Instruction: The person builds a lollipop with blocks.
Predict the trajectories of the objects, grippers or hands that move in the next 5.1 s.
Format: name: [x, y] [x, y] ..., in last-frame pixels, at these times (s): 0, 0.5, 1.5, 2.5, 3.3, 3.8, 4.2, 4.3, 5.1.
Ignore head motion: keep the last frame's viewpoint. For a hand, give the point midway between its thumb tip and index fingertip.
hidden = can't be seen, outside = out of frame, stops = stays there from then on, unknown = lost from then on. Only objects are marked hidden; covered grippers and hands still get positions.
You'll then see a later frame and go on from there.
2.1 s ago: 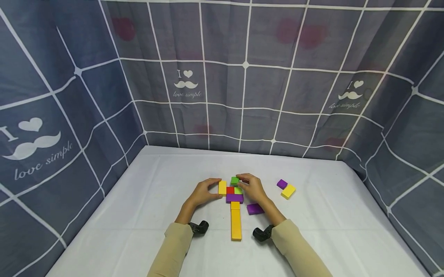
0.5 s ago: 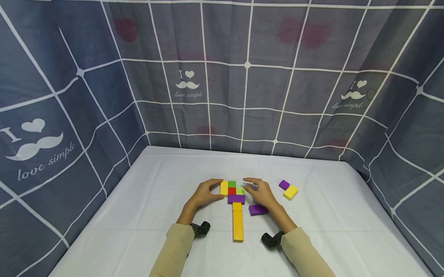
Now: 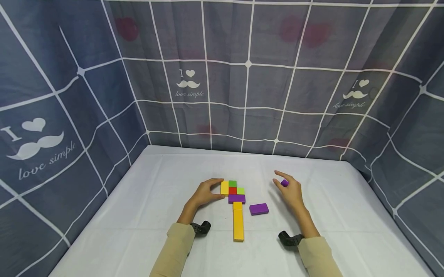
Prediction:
small purple square block: [284, 183] [285, 184] [270, 175] [244, 183] [240, 184] stops
right hand: [274, 177] [287, 183] [271, 176] [243, 183] [240, 185] [240, 185] [243, 185] [247, 186] [270, 192]

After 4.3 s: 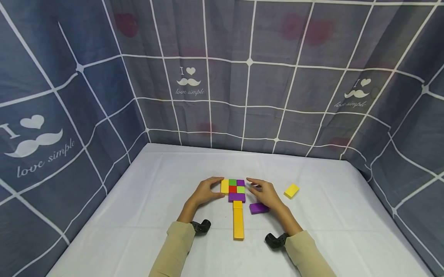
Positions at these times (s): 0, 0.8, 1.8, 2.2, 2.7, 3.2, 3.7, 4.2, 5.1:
purple rectangular block: [259, 208] [259, 208] [259, 208] [260, 210] [256, 208] [249, 184] [242, 169] [240, 175] [237, 176]
right hand: [247, 185] [270, 191] [264, 209] [265, 212] [262, 209] [254, 186] [246, 170] [244, 174] [241, 177]

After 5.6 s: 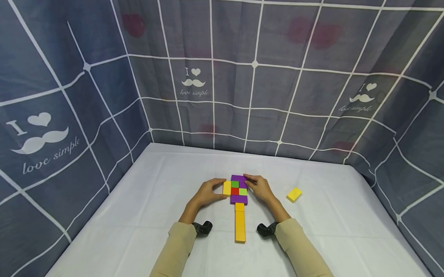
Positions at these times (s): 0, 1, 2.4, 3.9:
yellow rectangular block: [294, 195] [294, 195] [294, 194] [253, 189]
right hand: [243, 179] [257, 187] [296, 197] [252, 191]

